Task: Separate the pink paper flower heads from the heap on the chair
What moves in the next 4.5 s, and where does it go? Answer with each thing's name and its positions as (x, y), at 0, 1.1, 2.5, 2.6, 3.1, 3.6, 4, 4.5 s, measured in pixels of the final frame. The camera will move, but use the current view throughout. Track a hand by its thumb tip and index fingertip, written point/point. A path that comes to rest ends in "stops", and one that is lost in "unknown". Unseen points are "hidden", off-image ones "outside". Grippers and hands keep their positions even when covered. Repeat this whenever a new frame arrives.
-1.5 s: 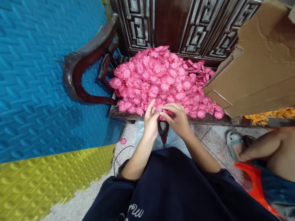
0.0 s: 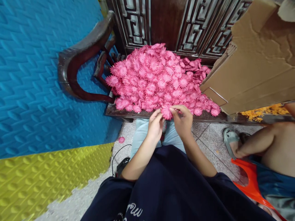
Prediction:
stack of pink paper flower heads: (167, 111) (154, 102) (155, 107) (155, 106) (154, 99) (155, 98) (154, 97) (151, 96)
left hand: (165, 110)/(164, 111) (151, 101)/(150, 104) (153, 103)/(153, 108) (153, 101)/(153, 106) (149, 94)/(153, 97) (153, 95)/(153, 97) (154, 95)/(153, 95) (150, 95)/(148, 97)
right hand: (171, 109)/(168, 109) (168, 70)/(169, 66) (167, 65)/(168, 63) (162, 72)/(163, 69) (156, 100)/(155, 96) (156, 100)/(154, 95) (156, 96)/(154, 93) (161, 87)/(160, 88)

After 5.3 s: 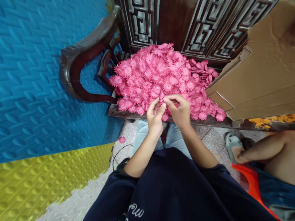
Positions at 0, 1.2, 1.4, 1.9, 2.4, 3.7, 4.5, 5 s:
stack of pink paper flower heads: (162, 101) (160, 105) (161, 105) (164, 109) (164, 107) (164, 106) (162, 106) (165, 108)
left hand: (164, 103)/(160, 99) (158, 103)/(157, 107) (161, 102)/(161, 106) (163, 104)/(161, 110) (163, 105)/(160, 107) (165, 106)/(163, 106) (162, 105)/(159, 106) (164, 105)/(164, 105)
right hand: (165, 99)/(163, 99) (174, 77)/(174, 72) (163, 103)/(162, 98) (165, 108)/(164, 105) (169, 103)/(170, 102) (167, 108)/(166, 107) (179, 63)/(179, 59) (167, 111)/(165, 104)

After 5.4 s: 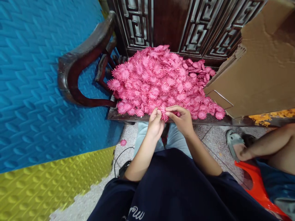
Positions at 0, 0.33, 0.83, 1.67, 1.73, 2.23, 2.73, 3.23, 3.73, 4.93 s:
stack of pink paper flower heads: (163, 112) (163, 112) (166, 111) (168, 113) (168, 113) (169, 111) (169, 110) (169, 111) (168, 111) (164, 111)
left hand: (160, 110)/(163, 111) (160, 111)/(162, 112) (163, 110)/(162, 114) (164, 111)/(166, 115) (164, 111)/(166, 114) (170, 112)/(168, 114) (167, 111)/(166, 113) (169, 112)/(168, 113) (171, 112)/(167, 115) (163, 110)/(161, 113)
right hand: (165, 113)/(165, 111) (165, 112)/(165, 111) (170, 110)/(170, 108) (173, 112)/(171, 111) (173, 112)/(171, 111) (172, 112)/(172, 111) (173, 111)/(172, 109) (173, 113)/(171, 111) (174, 112)/(172, 113) (177, 101)/(176, 103)

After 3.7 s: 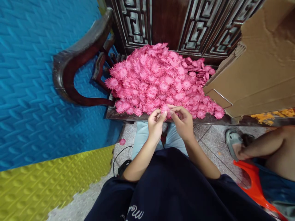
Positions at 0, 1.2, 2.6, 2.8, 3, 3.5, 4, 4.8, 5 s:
stack of pink paper flower heads: (166, 110) (161, 111) (165, 116) (162, 113) (160, 110) (160, 109) (164, 115) (161, 117) (153, 111)
pink paper flower head: hidden hidden (171, 113) (176, 109) (187, 78) (171, 70) stops
pink paper flower head: hidden hidden hidden hidden hidden hidden hidden (167, 113) (172, 108)
left hand: (168, 112)/(164, 115) (161, 110)/(159, 112) (162, 113)/(165, 117) (157, 112)/(159, 116) (155, 111)/(158, 114) (157, 109)/(158, 113) (164, 114)/(163, 116) (159, 114)/(157, 117) (152, 111)/(150, 112)
right hand: (171, 112)/(170, 112) (175, 100)/(174, 103) (175, 108)/(174, 110) (184, 104)/(183, 106) (193, 80)/(189, 80) (174, 101)/(172, 95) (166, 118)/(164, 114) (172, 113)/(171, 113) (177, 107)/(177, 107)

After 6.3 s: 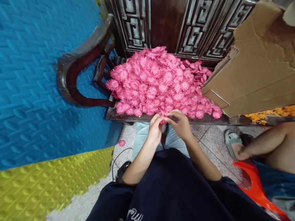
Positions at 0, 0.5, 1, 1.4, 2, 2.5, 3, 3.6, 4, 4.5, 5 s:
stack of pink paper flower heads: (163, 119) (165, 118) (175, 112) (170, 110) (167, 111) (166, 116) (166, 118) (166, 118) (154, 106) (157, 106) (161, 115)
pink paper flower head: hidden hidden (156, 112) (159, 112) (151, 67) hidden hidden hidden hidden hidden hidden
left hand: (164, 116)/(162, 119) (165, 114)/(163, 119) (155, 108)/(154, 113) (157, 107)/(156, 113) (147, 75)/(142, 74) (173, 114)/(171, 113) (171, 116)/(171, 116) (170, 117)/(170, 116) (153, 110)/(151, 110) (155, 107)/(154, 107) (160, 111)/(159, 111)
right hand: (165, 118)/(163, 115) (167, 118)/(166, 118) (177, 111)/(177, 111) (174, 109)/(174, 109) (170, 111)/(169, 112) (175, 111)/(174, 112) (175, 114)/(173, 114) (174, 112)/(172, 114) (177, 104)/(176, 107) (162, 82)/(163, 79) (171, 105)/(169, 104)

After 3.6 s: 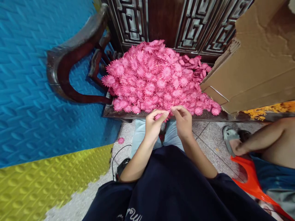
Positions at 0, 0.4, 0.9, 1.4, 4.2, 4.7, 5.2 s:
stack of pink paper flower heads: (164, 115) (152, 102) (155, 103) (159, 111) (162, 106) (160, 106) (159, 102)
left hand: (169, 113)/(168, 112) (151, 106)/(149, 106) (153, 103)/(152, 104) (158, 108)/(157, 108) (165, 107)/(158, 101) (165, 106)/(157, 101) (163, 103)/(154, 98)
right hand: (172, 108)/(171, 110) (176, 100)/(175, 103) (160, 77)/(161, 74) (169, 101)/(167, 101) unknown

